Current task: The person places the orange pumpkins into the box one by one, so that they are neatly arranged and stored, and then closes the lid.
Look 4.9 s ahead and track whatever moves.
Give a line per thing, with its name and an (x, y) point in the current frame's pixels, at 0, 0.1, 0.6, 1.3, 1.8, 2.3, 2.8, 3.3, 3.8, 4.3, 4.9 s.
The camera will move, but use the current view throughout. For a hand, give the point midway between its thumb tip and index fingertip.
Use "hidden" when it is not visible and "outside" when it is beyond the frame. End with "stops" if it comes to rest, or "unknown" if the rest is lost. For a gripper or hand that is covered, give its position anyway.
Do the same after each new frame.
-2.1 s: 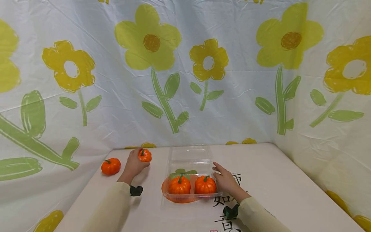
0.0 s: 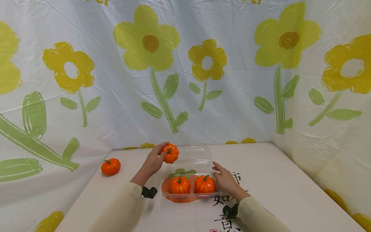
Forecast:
small orange pumpkin: (170, 154) (172, 154) (179, 156) (189, 161) (194, 166) (196, 167) (198, 168) (200, 168) stops
left hand: (168, 148) (169, 148) (177, 151) (189, 158) (195, 163) (198, 166) (200, 167) (202, 168) (205, 169) (205, 168) (199, 162)

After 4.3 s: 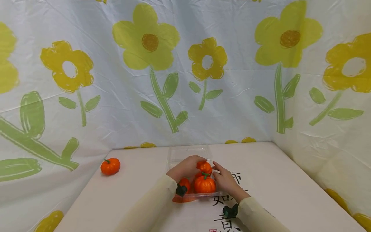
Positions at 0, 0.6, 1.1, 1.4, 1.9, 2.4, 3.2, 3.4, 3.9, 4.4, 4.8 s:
left hand: (205, 168) (199, 162) (188, 157) (180, 157) (169, 159) (156, 160) (133, 162) (128, 162) (117, 162) (111, 165) (107, 168)

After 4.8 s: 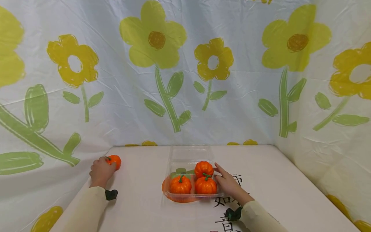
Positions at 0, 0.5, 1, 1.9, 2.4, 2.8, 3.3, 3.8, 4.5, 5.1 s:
small orange pumpkin: (112, 162) (112, 163) (113, 162) (114, 162) (116, 156) (118, 155) (123, 152) (127, 153) (138, 152) (146, 154)
left hand: (108, 165) (106, 165) (108, 162) (110, 160) (112, 155) (115, 153) (121, 150) (123, 148) (134, 145) (141, 146)

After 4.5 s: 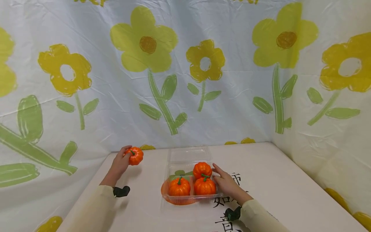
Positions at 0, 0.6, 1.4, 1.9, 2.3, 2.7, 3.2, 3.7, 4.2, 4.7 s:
small orange pumpkin: (134, 156) (142, 158) (153, 159) (159, 161) (166, 162) (170, 163) (175, 166) (176, 168) (178, 170) (180, 172)
left hand: (130, 150) (138, 151) (152, 153) (158, 155) (165, 158) (171, 160) (175, 164) (178, 167) (180, 170) (181, 173)

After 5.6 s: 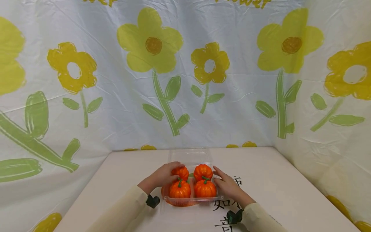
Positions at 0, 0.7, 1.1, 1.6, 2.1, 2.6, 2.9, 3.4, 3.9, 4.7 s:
clear plastic box with hinged lid: (192, 184) (192, 184) (192, 184) (192, 184) (192, 183) (192, 182) (192, 181) (192, 180) (192, 179) (192, 176)
left hand: (183, 173) (176, 161) (172, 158) (169, 158) (169, 161) (170, 160) (169, 159) (168, 155) (169, 146) (167, 145)
right hand: (214, 173) (216, 164) (216, 161) (216, 160) (214, 161) (214, 161) (214, 160) (214, 156) (215, 147) (217, 144)

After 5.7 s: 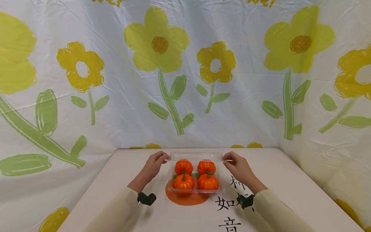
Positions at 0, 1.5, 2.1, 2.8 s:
left hand: (168, 158) (170, 179) (172, 182) (173, 182)
right hand: (224, 162) (226, 178) (224, 181) (223, 179)

